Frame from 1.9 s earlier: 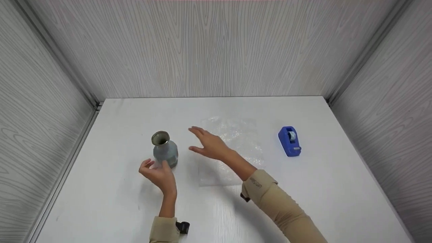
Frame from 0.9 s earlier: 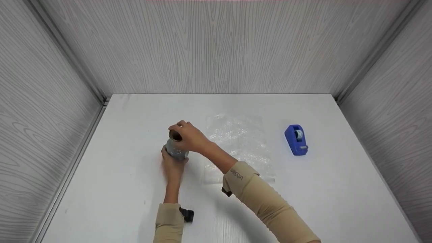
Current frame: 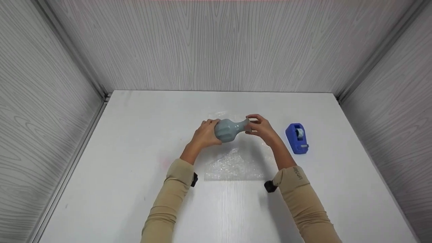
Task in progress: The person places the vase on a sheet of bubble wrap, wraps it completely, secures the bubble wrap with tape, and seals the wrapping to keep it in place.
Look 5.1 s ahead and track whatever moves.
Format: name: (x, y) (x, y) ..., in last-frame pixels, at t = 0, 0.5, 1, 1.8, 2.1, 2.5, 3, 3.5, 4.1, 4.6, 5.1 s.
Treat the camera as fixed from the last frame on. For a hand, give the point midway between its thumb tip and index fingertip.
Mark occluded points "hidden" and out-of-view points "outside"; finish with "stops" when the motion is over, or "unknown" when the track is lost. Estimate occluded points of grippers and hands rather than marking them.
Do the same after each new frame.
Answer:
blue-grey ceramic vase: (230, 130) (241, 133) (242, 136) (243, 150) (242, 151) (242, 146) (241, 144) (241, 145) (242, 145) (240, 142) (238, 140)
clear bubble wrap sheet: (237, 146) (237, 146) (237, 146) (237, 146) (237, 146) (237, 146) (237, 146) (237, 146) (237, 134) (235, 132) (235, 130)
left hand: (218, 128) (229, 130) (231, 132) (232, 145) (232, 146) (231, 141) (230, 140) (230, 141) (231, 140) (235, 139) (233, 136)
right hand: (243, 118) (253, 124) (254, 129) (255, 142) (254, 143) (253, 138) (254, 133) (242, 168) (244, 152) (244, 144) (238, 140)

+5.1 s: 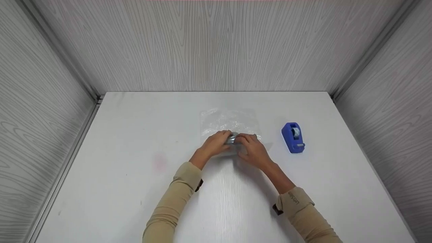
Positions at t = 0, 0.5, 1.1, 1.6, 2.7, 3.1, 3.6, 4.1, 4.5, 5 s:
clear bubble wrap sheet: (232, 133) (231, 131) (232, 131) (233, 129) (235, 131) (233, 133) (234, 137) (234, 142) stops
left hand: (229, 137) (232, 136) (230, 138) (229, 130) (234, 126) (233, 132) (234, 137) (233, 142) (233, 139) (231, 144)
right hand: (235, 141) (231, 136) (233, 130) (231, 125) (237, 130) (234, 133) (233, 137) (234, 142) stops

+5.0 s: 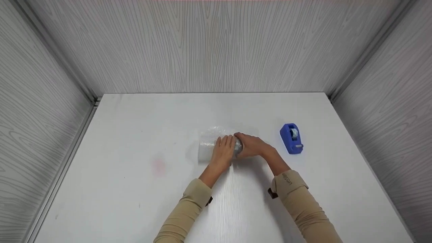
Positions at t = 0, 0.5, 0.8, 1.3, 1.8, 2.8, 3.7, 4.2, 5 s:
left hand: (230, 145) (230, 137) (231, 141) (229, 140) (229, 142) (230, 138) (228, 131) (229, 133) (227, 138)

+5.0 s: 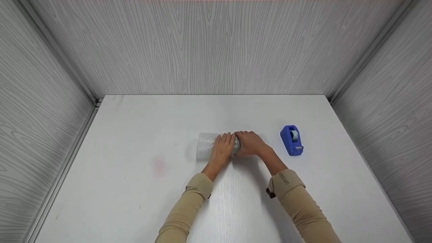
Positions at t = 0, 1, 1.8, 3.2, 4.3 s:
right hand: (231, 141) (231, 143) (230, 141) (230, 139) (233, 150)

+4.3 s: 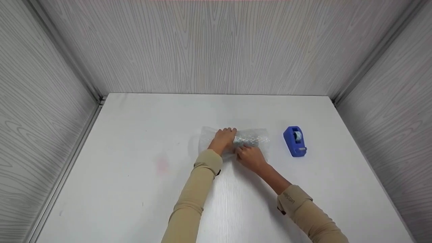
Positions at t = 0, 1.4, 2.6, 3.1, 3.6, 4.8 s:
right hand: (236, 150) (236, 140) (235, 139) (235, 135) (236, 137) (239, 136)

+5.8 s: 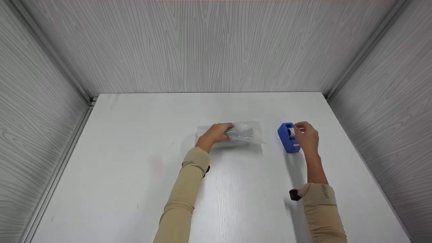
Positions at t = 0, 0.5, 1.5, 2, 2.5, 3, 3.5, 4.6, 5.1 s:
right hand: (292, 123) (257, 132) (233, 142) (233, 141) (233, 136) (233, 137) (247, 143) (232, 132) (232, 131)

